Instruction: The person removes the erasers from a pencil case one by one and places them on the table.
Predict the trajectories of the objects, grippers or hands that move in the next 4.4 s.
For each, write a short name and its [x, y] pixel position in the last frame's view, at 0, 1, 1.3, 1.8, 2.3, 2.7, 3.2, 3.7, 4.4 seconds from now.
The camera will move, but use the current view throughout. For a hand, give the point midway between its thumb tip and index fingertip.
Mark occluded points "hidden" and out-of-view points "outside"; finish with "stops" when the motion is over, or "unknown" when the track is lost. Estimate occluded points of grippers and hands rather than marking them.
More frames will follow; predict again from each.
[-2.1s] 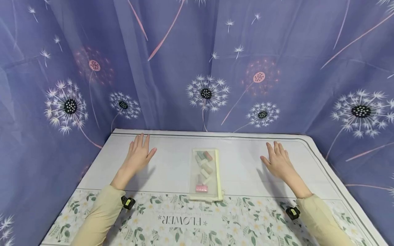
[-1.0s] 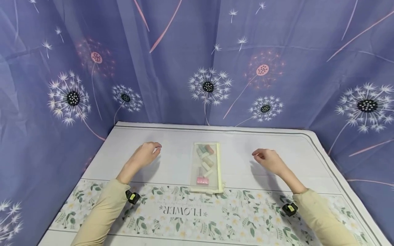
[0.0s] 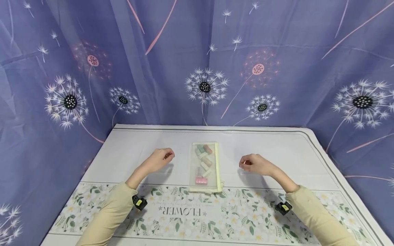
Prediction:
left hand: [176, 157] [192, 164] [196, 167] [206, 173] [212, 179] [216, 179] [219, 186] [216, 191] [217, 190]
right hand: [243, 167] [235, 178] [233, 182] [230, 187] [228, 190] [230, 190] [225, 184] [225, 183] [224, 176]

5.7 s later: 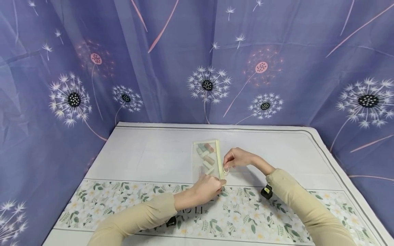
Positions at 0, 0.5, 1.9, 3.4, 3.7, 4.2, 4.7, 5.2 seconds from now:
left hand: [223, 186] [224, 183] [224, 182] [225, 187] [226, 188] [227, 191] [228, 189] [229, 177]
right hand: [227, 168] [225, 160] [226, 144] [228, 141] [227, 142] [228, 143] [229, 145] [228, 151]

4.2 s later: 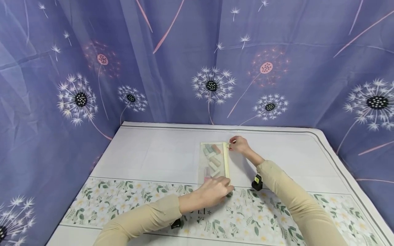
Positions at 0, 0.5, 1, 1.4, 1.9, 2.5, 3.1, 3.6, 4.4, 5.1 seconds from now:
left hand: [231, 192] [232, 190] [232, 178] [235, 172] [236, 174] [232, 171] [229, 167] [224, 164] stops
right hand: [232, 143] [232, 145] [231, 152] [231, 156] [231, 156] [229, 160] [228, 167] [227, 167] [227, 167] [224, 166]

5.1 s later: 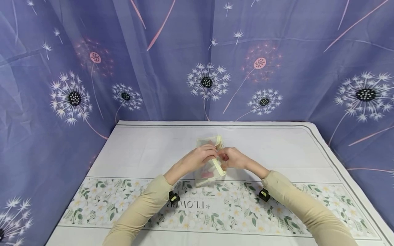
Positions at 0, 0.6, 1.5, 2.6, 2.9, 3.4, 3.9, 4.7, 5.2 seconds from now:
right hand: [221, 161] [217, 161] [216, 158] [218, 158] [217, 157] [218, 156] [221, 156] [226, 156] [227, 156]

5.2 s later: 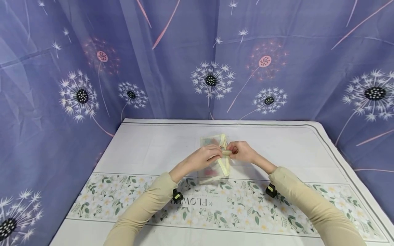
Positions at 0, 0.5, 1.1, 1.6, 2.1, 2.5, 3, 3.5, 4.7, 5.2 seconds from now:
tan eraser: [227, 152] [229, 153] [231, 153] [233, 152] [236, 152] [239, 152] [241, 151] [242, 151] [245, 150] [246, 149]
right hand: [231, 154] [234, 155] [236, 155] [238, 154] [240, 154] [244, 153] [245, 153] [247, 152] [250, 152] [250, 150]

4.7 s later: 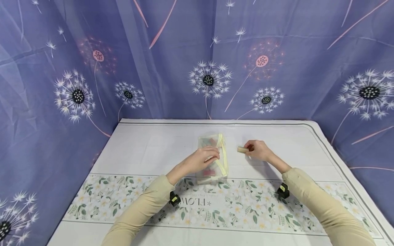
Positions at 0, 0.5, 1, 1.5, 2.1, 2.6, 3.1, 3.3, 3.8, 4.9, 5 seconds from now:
right hand: [248, 151] [248, 149] [248, 150] [247, 148] [245, 145] [242, 147] [240, 146] [238, 147] [234, 151] [227, 153] [227, 153]

